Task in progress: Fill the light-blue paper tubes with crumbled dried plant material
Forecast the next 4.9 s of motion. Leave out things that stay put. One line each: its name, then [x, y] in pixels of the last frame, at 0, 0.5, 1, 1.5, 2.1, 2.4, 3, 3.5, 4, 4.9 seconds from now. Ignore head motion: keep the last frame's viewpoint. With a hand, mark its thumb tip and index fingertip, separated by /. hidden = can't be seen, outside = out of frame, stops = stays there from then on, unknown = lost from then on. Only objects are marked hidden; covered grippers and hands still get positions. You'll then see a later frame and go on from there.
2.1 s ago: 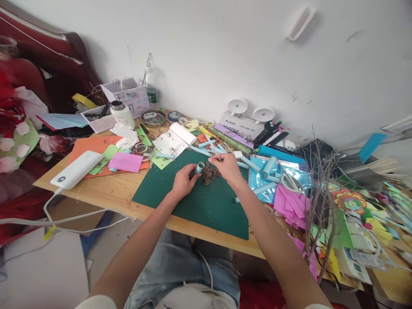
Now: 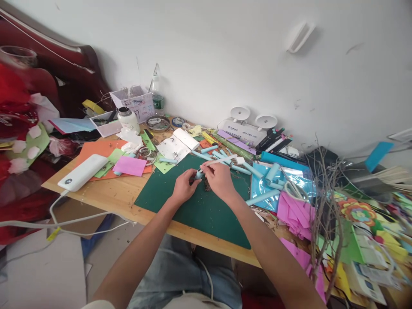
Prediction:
thin pale rolled-paper stick: [216, 162] [217, 165] [222, 161] [219, 162] [217, 161] [218, 161] [220, 162] [221, 160] [223, 158] [220, 153]

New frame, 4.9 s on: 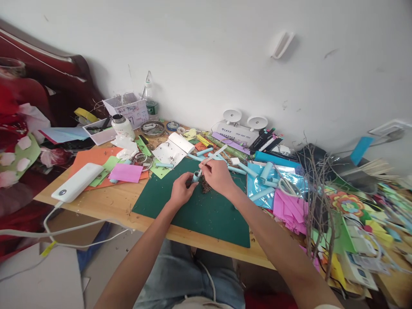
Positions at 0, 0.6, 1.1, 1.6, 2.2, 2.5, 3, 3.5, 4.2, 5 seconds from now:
short light-blue paper tube: [196, 178] [195, 177] [190, 164] [165, 160] [158, 163] [160, 164] [166, 167] [188, 170] [182, 169] [180, 169]
thin pale rolled-paper stick: [214, 155] [207, 166] [228, 162] [184, 193] [178, 201] [190, 197] [193, 188] [226, 189] [214, 182] [199, 188]
left hand: [196, 182]/[196, 179] [196, 183]/[196, 180] [192, 170]/[189, 168] [172, 167]/[167, 165] [166, 168]/[161, 166] [168, 169]/[163, 167] [172, 171]/[168, 169] [192, 174]/[191, 170] [186, 173]/[185, 169] [184, 172]/[182, 169]
right hand: [199, 167]/[198, 174] [198, 168]/[197, 176] [218, 167]/[221, 178] [187, 207]/[188, 211] [186, 209]/[187, 216] [196, 205]/[197, 213] [197, 196]/[197, 203] [223, 198]/[223, 207] [218, 192]/[220, 199] [209, 200]/[212, 207]

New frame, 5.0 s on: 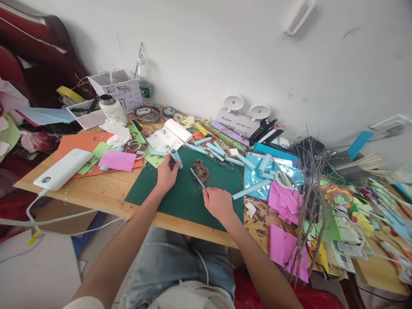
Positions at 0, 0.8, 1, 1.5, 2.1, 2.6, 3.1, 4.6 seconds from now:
short light-blue paper tube: [176, 158] [183, 162] [183, 161] [192, 162] [197, 161] [187, 159] stops
thin pale rolled-paper stick: [198, 179] [218, 164] stops
left hand: [181, 161]/[179, 158] [185, 167]/[185, 160] [186, 168]/[183, 154] [185, 169]/[186, 159] [192, 168]/[192, 165] [196, 170]/[197, 161] [199, 167]/[203, 165] [200, 169]/[200, 170]
right hand: [205, 191]/[208, 198] [201, 171]/[197, 168] [204, 170]/[200, 167] [207, 171]/[204, 169] [207, 171]/[205, 169] [207, 169]/[204, 168] [206, 169]/[204, 165] [210, 168]/[207, 167]

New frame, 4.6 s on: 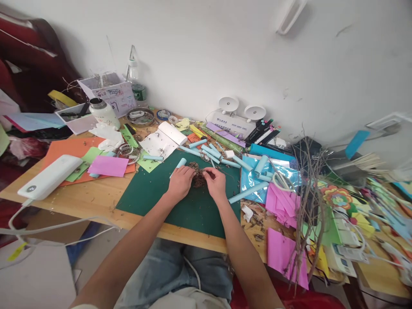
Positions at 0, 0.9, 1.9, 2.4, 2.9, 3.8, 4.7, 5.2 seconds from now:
pile of crumbled dried plant material: [198, 177] [198, 176] [194, 169] [197, 175] [195, 174] [194, 177] [195, 172] [196, 173]
left hand: [195, 172]/[195, 173] [194, 172]/[199, 164] [180, 172]/[179, 161] [187, 173]/[189, 162] stops
right hand: [205, 171]/[202, 170] [206, 172]/[200, 169] [193, 174]/[191, 172] [199, 160]/[200, 161] [189, 166]/[188, 161] [194, 160]/[190, 159] [201, 175]/[200, 173] [206, 164]/[203, 165]

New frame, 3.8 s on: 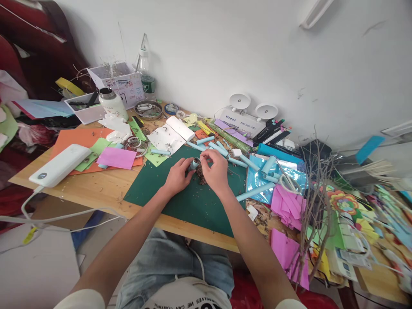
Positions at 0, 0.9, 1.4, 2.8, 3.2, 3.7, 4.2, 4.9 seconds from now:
right hand: [203, 158]/[199, 157] [208, 174]/[206, 172] [215, 163]/[211, 164] [196, 166]/[194, 163] [201, 162]/[199, 161] [199, 163]/[205, 149] [199, 166]/[193, 163] [198, 166]/[193, 163]

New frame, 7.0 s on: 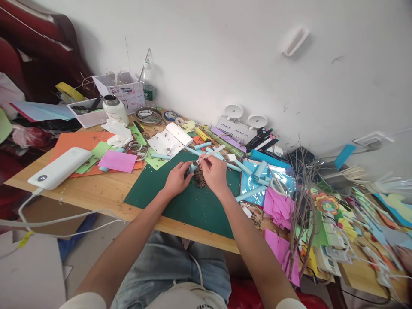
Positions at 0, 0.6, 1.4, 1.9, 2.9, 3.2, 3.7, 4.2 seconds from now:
thin pale rolled-paper stick: [211, 154] [195, 145] [196, 155] [202, 144] [198, 160] [204, 153] [203, 150] [200, 156]
right hand: [200, 158]/[197, 158] [195, 159]/[193, 163] stops

